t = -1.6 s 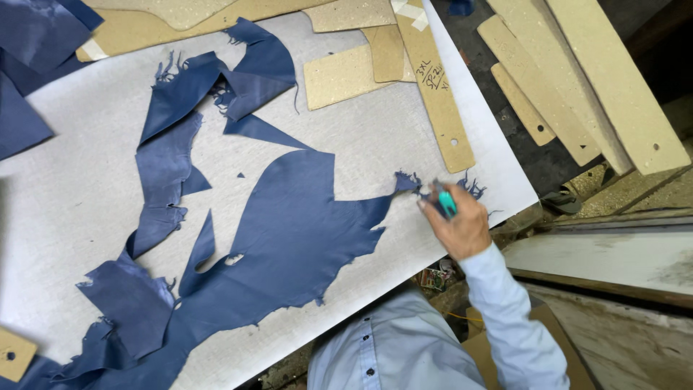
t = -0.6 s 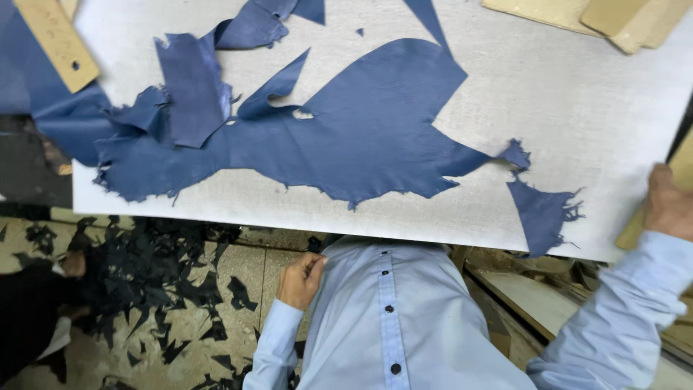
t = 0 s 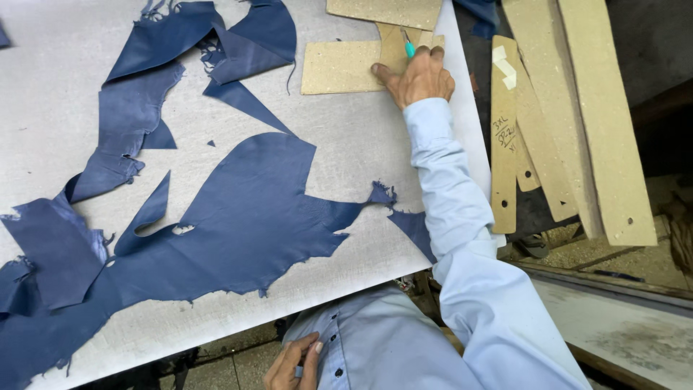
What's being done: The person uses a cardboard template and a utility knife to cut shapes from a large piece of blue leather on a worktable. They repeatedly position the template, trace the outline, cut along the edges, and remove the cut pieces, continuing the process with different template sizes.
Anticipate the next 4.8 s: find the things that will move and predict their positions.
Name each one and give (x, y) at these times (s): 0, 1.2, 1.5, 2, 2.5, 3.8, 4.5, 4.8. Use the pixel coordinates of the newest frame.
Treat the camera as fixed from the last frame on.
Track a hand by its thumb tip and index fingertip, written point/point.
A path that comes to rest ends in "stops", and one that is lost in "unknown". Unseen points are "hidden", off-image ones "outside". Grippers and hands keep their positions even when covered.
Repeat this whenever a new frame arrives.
teal utility knife: (409, 48) hidden hidden (472, 190) (396, 186) (375, 269) (371, 249) (359, 270)
curved cardboard template: (398, 43) (445, 86) (434, 106) (356, 213) (288, 228) (255, 251) (249, 235) (251, 235)
left hand: (314, 344)/(312, 337) (258, 256)/(207, 231) (265, 228)/(199, 202) (330, 317)/(293, 274) (208, 304)/(189, 288) (191, 280)/(168, 248) (185, 288)/(171, 259) (182, 292)/(171, 262)
right hand: (373, 67)/(420, 54) (440, 129)/(449, 142) (441, 167)/(446, 169) (439, 207)/(437, 197) (376, 199)/(376, 189) (350, 272)/(353, 247) (348, 262)/(345, 240) (351, 273)/(344, 245)

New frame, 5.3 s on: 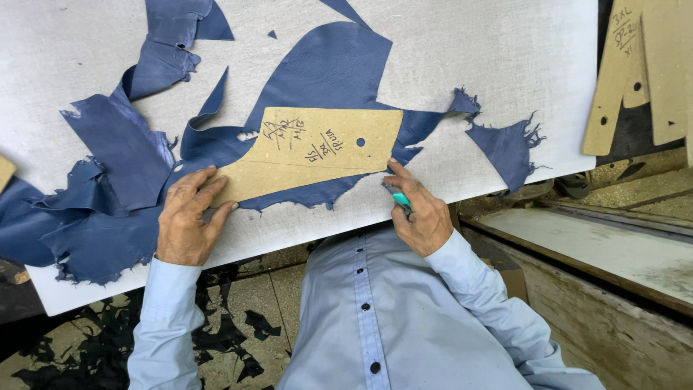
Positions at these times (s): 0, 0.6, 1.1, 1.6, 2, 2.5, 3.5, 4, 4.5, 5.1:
teal utility knife: (401, 199) (398, 199) (402, 199) (418, 192) (415, 192) (379, 241) (255, 200) (301, 197) (449, 189) (421, 190)
curved cardboard template: (309, 148) (311, 148) (311, 148) (306, 150) (310, 145) (310, 145) (330, 141) (326, 153) (315, 154) (319, 148)
large ragged blue leather piece: (314, 90) (314, 90) (314, 90) (314, 90) (314, 90) (323, 81) (328, 85) stops
left hand: (233, 206)/(220, 178) (224, 208)/(212, 182) (224, 209)/(214, 182) (216, 208)/(206, 184) (175, 174)/(168, 158) (251, 106)/(235, 89) (240, 180)/(235, 161) (232, 186)/(234, 166) (220, 186)/(226, 171) (336, 177)/(352, 154)
right hand: (403, 206)/(391, 178) (401, 206)/(394, 181) (404, 205)/(394, 185) (406, 196)/(405, 173) (410, 197)/(409, 180) (374, 242)/(376, 226) (266, 207)/(241, 196) (311, 201)/(297, 190) (436, 184)/(439, 170) (415, 189)/(420, 175)

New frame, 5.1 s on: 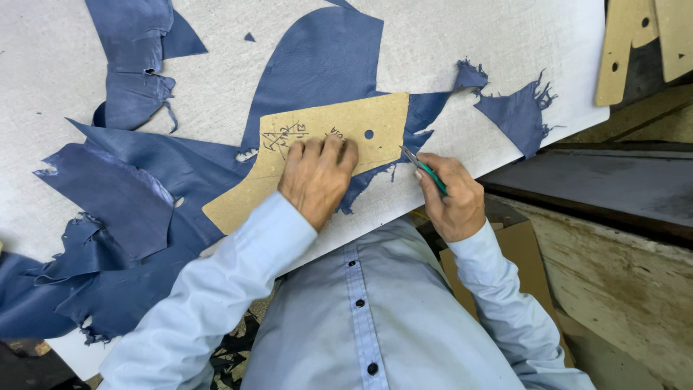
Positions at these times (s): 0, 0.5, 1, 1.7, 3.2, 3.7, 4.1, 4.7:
teal utility knife: (427, 171) (424, 171) (486, 190) (484, 152) (454, 114) (425, 76) (506, 43) (546, 74)
left hand: (336, 173)/(348, 146) (339, 218)/(339, 198) (341, 181)/(331, 157) (343, 166)/(335, 142) (343, 166)/(335, 146) (339, 169)/(329, 151) stops
right hand: (420, 172)/(424, 156) (422, 177)/(422, 161) (485, 172)/(471, 184) (485, 153)/(483, 170) (444, 107)/(451, 97) (403, 89)/(422, 83) (477, 60)/(496, 58) (531, 80)/(543, 80)

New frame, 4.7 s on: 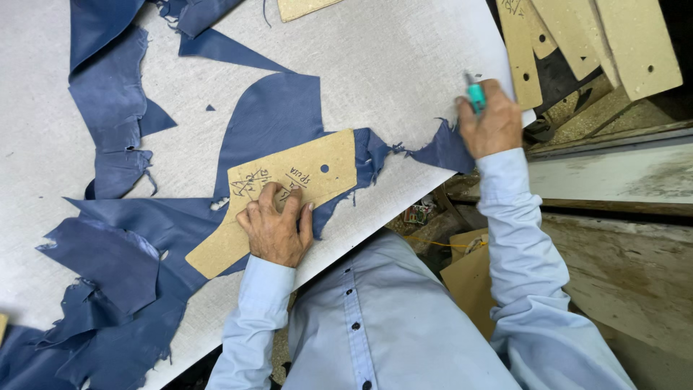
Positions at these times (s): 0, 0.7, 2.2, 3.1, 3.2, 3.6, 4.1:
teal utility knife: (475, 95) (361, 181) (371, 179) (376, 163) (369, 153) (366, 146) (425, 194)
left hand: (310, 206)/(298, 191) (376, 221)/(372, 213) (243, 266)/(226, 246) (332, 195)/(331, 164) (335, 182)/(344, 149) (336, 187)/(348, 149) (341, 179)/(349, 146)
right hand: (464, 102)/(475, 100) (370, 177)/(342, 171) (362, 186)/(367, 173) (370, 169)/(378, 146) (368, 159)/(373, 140) (368, 171)/(373, 145) (417, 208)/(426, 189)

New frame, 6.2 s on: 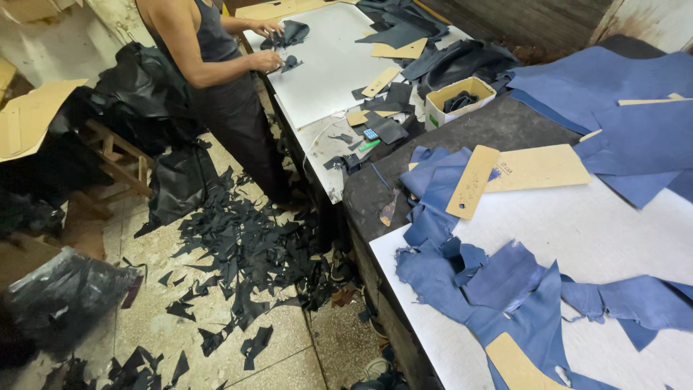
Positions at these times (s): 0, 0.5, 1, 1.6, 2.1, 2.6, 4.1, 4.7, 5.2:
teal utility knife: hidden hidden outside outside (508, 357) outside hidden outside outside
curved cardboard template: (522, 370) (522, 370) (522, 370) outside outside outside outside outside outside

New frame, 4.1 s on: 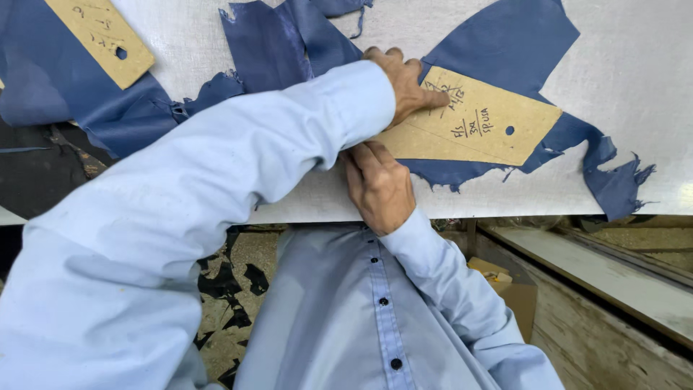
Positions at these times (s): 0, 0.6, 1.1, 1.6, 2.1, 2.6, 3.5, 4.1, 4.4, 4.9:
teal utility knife: hidden (380, 181) (420, 177) (572, 197) (537, 183) (530, 138) (664, 143) (562, 158) (535, 144) (490, 173)
curved cardboard template: (449, 119) (402, 100) (558, 78) (511, 116) outside outside outside (689, 159) (692, 188) outside
template-shaped blue leather cutout: hidden hidden hidden hidden hidden hidden (437, 120) (404, 116) (466, 109) outside
small frayed blue leather offcut: (606, 168) (606, 168) (606, 168) (606, 168) (637, 175) (642, 179) (643, 164) stops
thin blue leather strip: hidden hidden hidden hidden (461, 190) (461, 190) (461, 190) (461, 190) (461, 190) (435, 185)
left hand: (413, 113)/(445, 100) (398, 131)/(446, 102) (403, 130)/(444, 102) (364, 120)/(430, 106) (381, 161)/(407, 103) (362, 151)/(368, 117) (393, 135)/(372, 96) (356, 102)/(367, 125) (374, 148)/(384, 142) (133, 44)/outside
right hand: (349, 161)/(351, 141) (391, 196)/(387, 177) (357, 187)/(347, 170) (508, 187)/(500, 173) (508, 172)/(549, 144) (494, 172)/(534, 97) (636, 128)/(647, 118) (529, 161)/(524, 148) (510, 147)/(510, 136) (463, 167)/(483, 140)

